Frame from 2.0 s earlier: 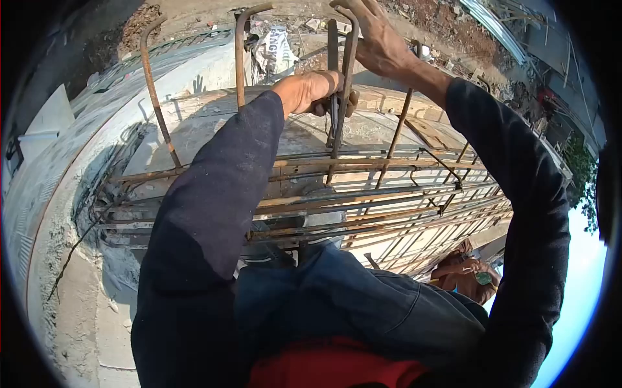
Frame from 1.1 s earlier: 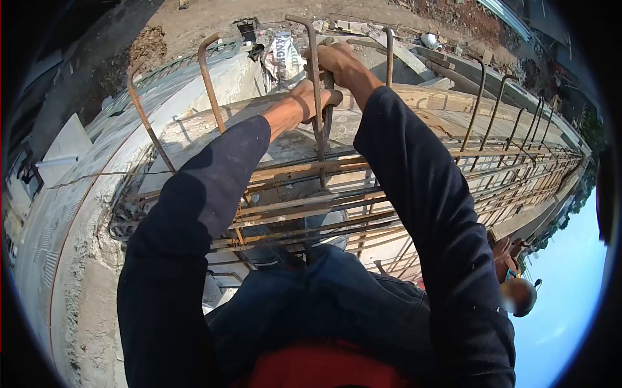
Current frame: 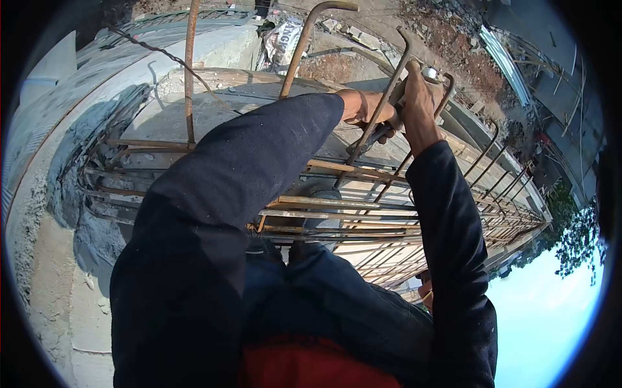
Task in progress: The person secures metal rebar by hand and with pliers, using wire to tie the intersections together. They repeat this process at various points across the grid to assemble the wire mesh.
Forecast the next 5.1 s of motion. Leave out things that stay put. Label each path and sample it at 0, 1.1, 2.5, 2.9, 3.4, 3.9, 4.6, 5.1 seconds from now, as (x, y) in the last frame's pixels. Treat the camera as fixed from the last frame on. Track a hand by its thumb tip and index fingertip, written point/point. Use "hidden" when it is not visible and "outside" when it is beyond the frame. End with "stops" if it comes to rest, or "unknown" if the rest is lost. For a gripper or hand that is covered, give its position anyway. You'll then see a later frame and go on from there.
long-handled pliers with orange bands: (387, 112) (380, 105) (369, 100) (373, 106) (383, 105) (371, 106) (380, 114) (370, 106)
thin tie wire: (180, 63) (189, 65) (213, 76) (208, 82) hidden hidden hidden hidden
left hand: (399, 129)/(394, 133) (399, 112)/(387, 117) (390, 107)/(379, 115) (391, 109)/(389, 114) (381, 117)/(338, 125) (370, 125)/(356, 116) (386, 132)/(374, 132) (380, 116)/(368, 116)
right hand: (411, 59)/(400, 81) (396, 48)/(380, 55) (358, 43)/(374, 58) (392, 38)/(376, 43) (381, 51)/(382, 60) (387, 54)/(391, 64) (395, 48)/(388, 60) (376, 48)/(376, 59)

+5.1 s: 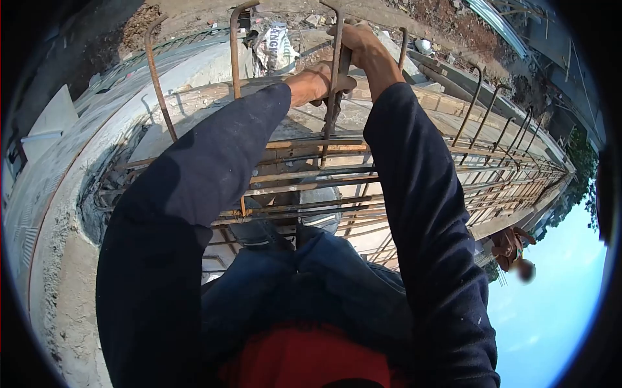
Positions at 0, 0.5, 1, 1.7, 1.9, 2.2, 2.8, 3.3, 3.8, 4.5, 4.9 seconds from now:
long-handled pliers with orange bands: (339, 82) (338, 88) (333, 87) outside outside hidden (34, 205) (21, 180) hidden (288, 234) (367, 259)
thin tie wire: hidden hidden hidden hidden hidden hidden (205, 330) (225, 306) (257, 307) (369, 386) (344, 362)
left hand: (348, 88)/(337, 92) (358, 83)/(348, 89) (350, 80)/(350, 83) outside unknown
right hand: (330, 27)/(334, 37) (333, 17)/(335, 37) (329, 14)/(341, 26) outside outside unknown

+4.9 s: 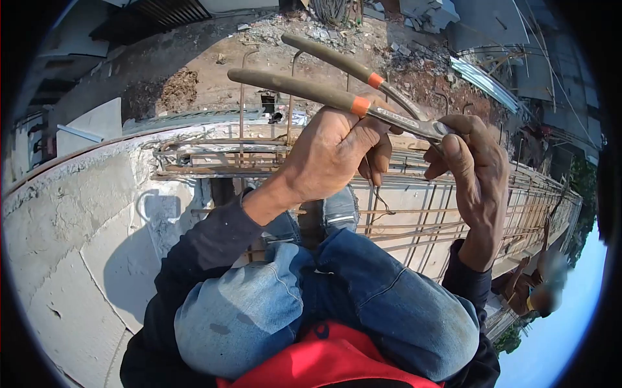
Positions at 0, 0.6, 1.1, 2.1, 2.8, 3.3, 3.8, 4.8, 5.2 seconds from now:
long-handled pliers with orange bands: (364, 95) (420, 159) (399, 143) (466, 231) (420, 235) stops
thin tie wire: (374, 184) (429, 210) (317, 215) hidden hidden (234, 50) (356, 55) (283, 115) outside
left hand: (391, 120)/(401, 133) (412, 212)/(404, 221) (382, 155)/(376, 166) (327, 64)/(297, 78) (289, 41)/(291, 51) (122, 25)/(136, 13) (149, 2)/outside unknown
right hand: (448, 136)/(443, 128) (476, 204)/(472, 199) (403, 163)/(406, 158) (483, 204)/(478, 208) (496, 185)/(496, 181) (358, 88)/(342, 68) (482, 183)/(465, 185) (502, 234)/(494, 231) (521, 277)/(511, 272)

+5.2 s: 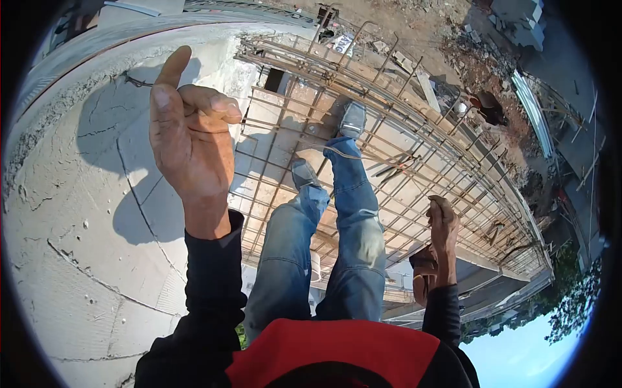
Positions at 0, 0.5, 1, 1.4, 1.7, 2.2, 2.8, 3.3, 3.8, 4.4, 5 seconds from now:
long-handled pliers with orange bands: (397, 167) (397, 167) (397, 167) (397, 167) (398, 171) (386, 211) stops
thin tie wire: (306, 144) (152, 297) (237, 239) (283, 170) (280, 164) (276, 156) (272, 147) (246, 148) (267, 152) hidden hidden
long straight rusty rebar rod: hidden hidden (396, 171) (396, 171) (396, 171) (396, 171) (395, 163) (394, 149) (394, 149) (393, 145) (375, 155)
left hand: (149, 97)/(188, 50) (98, 317)/(86, 292) (236, 246)/(241, 238) (302, 176)/(302, 167) (315, 145)/(316, 138) (315, 143)/(316, 140) (315, 142)/(315, 139) (312, 148)/(312, 143) (315, 140)/(314, 134) (317, 126)/(317, 120) (320, 133)/(320, 128)
right hand: (432, 202)/(430, 199) (406, 233)/(414, 221) (388, 246)/(391, 240) (396, 187)/(401, 187) (397, 168)/(406, 173) (388, 207)/(393, 213) (404, 177)/(407, 176) (396, 184)/(399, 184) (393, 180)/(398, 178) (386, 168)/(388, 167) (378, 176)/(382, 175)

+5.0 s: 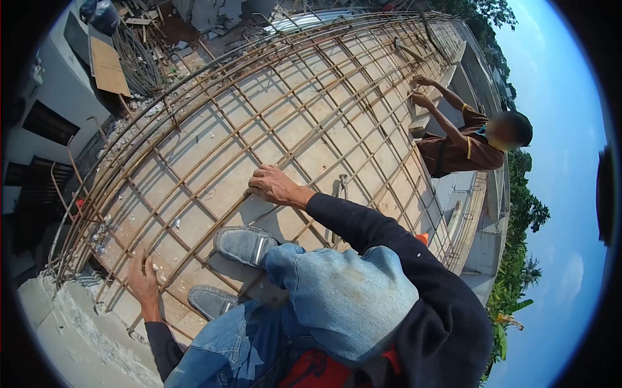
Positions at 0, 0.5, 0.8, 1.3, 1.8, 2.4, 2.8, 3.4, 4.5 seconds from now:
thin tie wire: hidden (161, 339) (160, 357) (162, 354) (162, 357) (169, 373) (188, 381) (194, 337) (173, 287)
long straight rusty rebar rod: (248, 194) (256, 185) (253, 185) (255, 189) (256, 184) (260, 181) (258, 181) (260, 181) (256, 190)
left hand: (150, 260)/(146, 256) (181, 268)/(178, 264) (181, 267)/(178, 263) (180, 266)/(177, 267) (180, 268)/(176, 265) (173, 286)/(172, 283) (197, 292)/(196, 292) (194, 269)/(196, 271) (183, 236)/(177, 247)
right hand: (252, 195)/(254, 188) (251, 193)/(250, 189) (247, 192)/(246, 190) stops

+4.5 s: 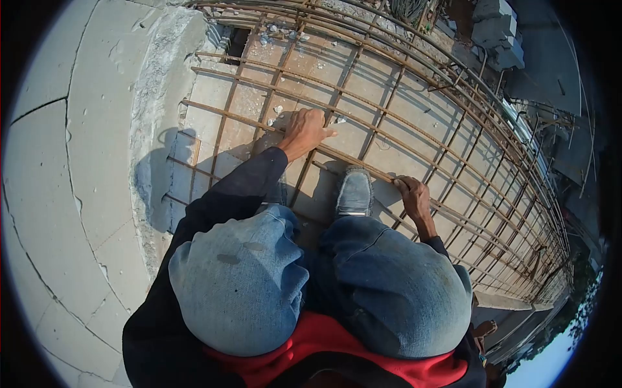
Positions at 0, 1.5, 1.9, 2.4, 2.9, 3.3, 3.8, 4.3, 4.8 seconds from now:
thin tie wire: (270, 139) (293, 151) (304, 144) (304, 148) (311, 135) (320, 115) (321, 115) (318, 115) hidden
left hand: (333, 132)/(316, 129) (288, 160)/(285, 155) (298, 154)/(298, 144) (298, 150)/(296, 148) (304, 144)/(300, 142) (315, 128)/(309, 123) (318, 120)/(315, 119) stops

